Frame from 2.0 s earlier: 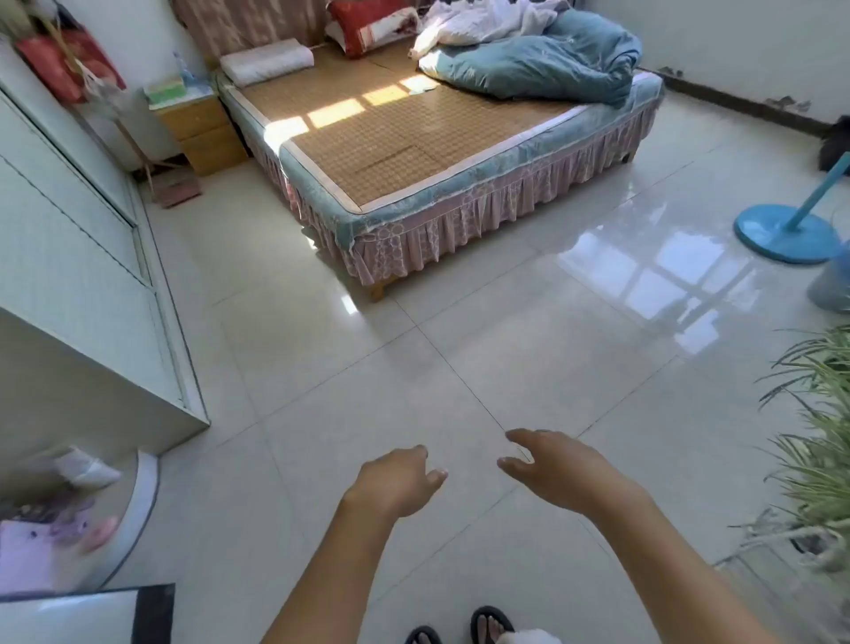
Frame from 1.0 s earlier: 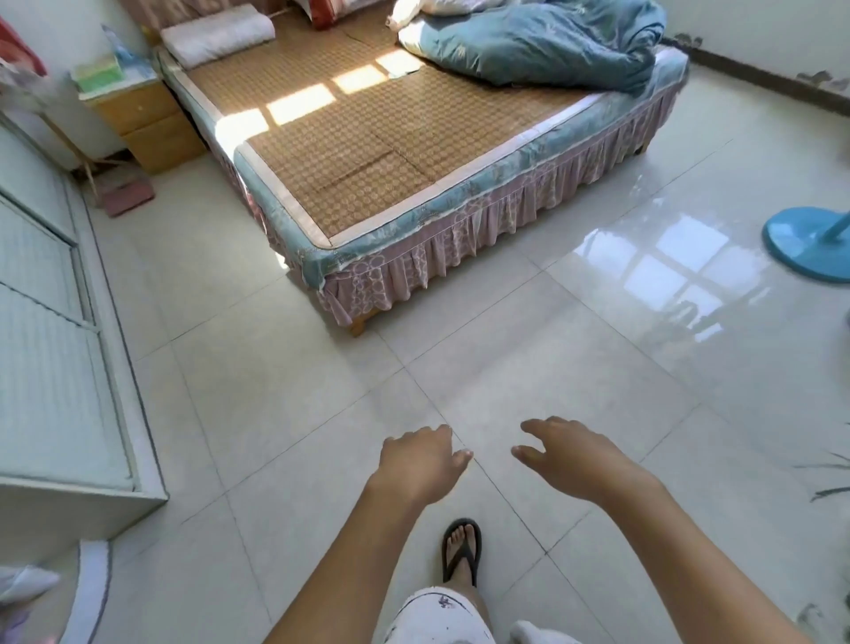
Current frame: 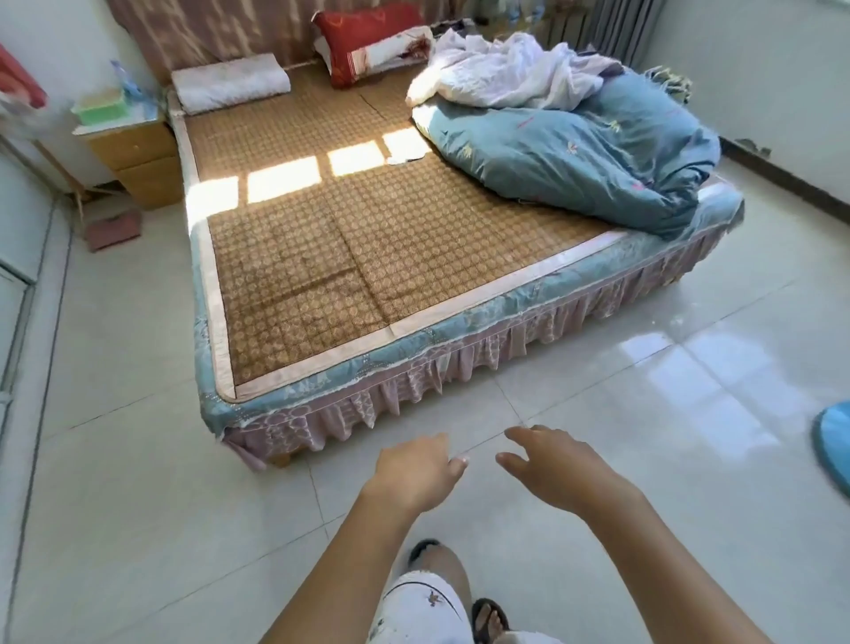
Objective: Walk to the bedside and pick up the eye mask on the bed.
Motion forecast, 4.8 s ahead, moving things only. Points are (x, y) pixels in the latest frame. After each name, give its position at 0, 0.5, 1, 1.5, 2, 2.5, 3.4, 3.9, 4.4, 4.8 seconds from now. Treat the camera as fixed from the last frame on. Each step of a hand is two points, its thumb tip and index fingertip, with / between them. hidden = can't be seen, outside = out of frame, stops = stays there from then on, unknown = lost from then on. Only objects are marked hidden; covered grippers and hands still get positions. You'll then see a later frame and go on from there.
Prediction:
floral patterned eye mask: (405, 159) (405, 159) (405, 159) (405, 159) (405, 159) (405, 159) (408, 158) (413, 164) (426, 171) (426, 148)
left hand: (464, 453)/(442, 450) (468, 268)/(454, 277) (481, 189)/(468, 202) (496, 133)/(485, 149) (454, 140)/(446, 151) (422, 177)/(413, 171) (419, 191)/(412, 182) (419, 190)/(411, 179) (422, 189)/(413, 185) (414, 142)/(426, 149)
right hand: (498, 446)/(504, 427) (492, 254)/(495, 253) (504, 175)/(504, 179) (511, 121)/(510, 128) (464, 128)/(461, 131) (430, 175)/(426, 170) (408, 164)/(404, 156) (418, 166)/(417, 167) (444, 177)/(438, 172) (453, 156)/(439, 145)

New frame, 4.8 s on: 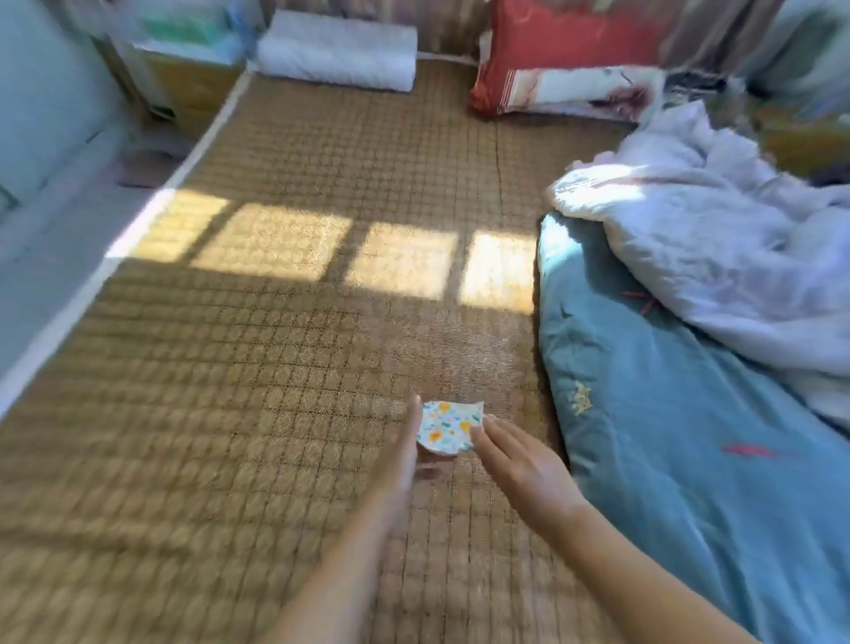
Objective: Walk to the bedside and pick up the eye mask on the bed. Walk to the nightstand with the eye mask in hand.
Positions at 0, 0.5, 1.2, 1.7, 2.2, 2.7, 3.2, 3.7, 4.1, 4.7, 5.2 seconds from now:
floral patterned eye mask: (450, 428) outside hidden hidden hidden hidden outside outside outside outside outside
left hand: (424, 406)/(450, 426) outside unknown
right hand: (508, 481)/(486, 437) outside unknown

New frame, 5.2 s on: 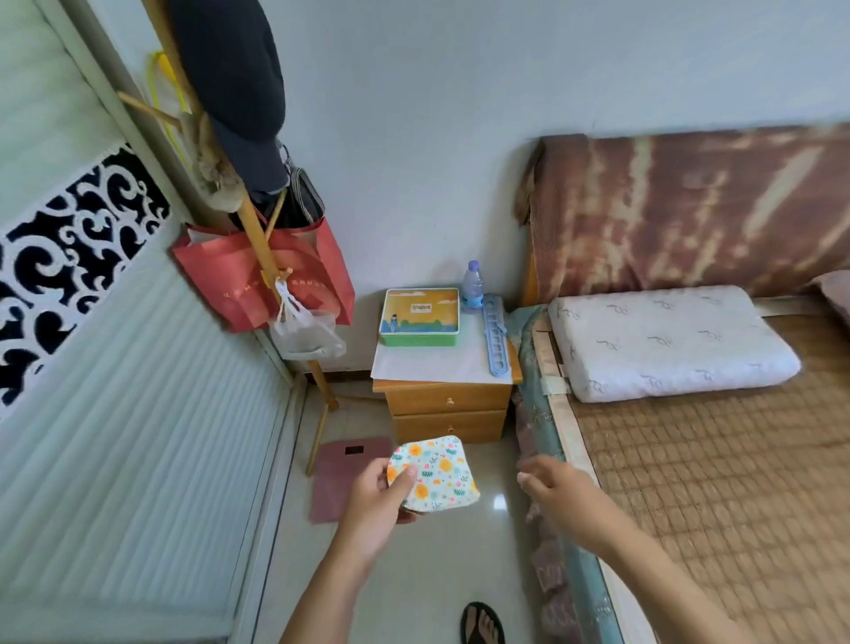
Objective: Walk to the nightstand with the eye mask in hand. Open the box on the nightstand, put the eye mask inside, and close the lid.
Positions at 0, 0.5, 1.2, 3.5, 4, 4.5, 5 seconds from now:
floral patterned eye mask: (433, 474) (428, 350) (405, 328) (423, 328) hidden hidden hidden
left hand: (414, 466)/(415, 471) (414, 301)/(416, 303) (398, 282)/(397, 281) unknown
right hand: (519, 466)/(515, 461) (482, 314)/(485, 322) (465, 301)/(468, 310) unknown

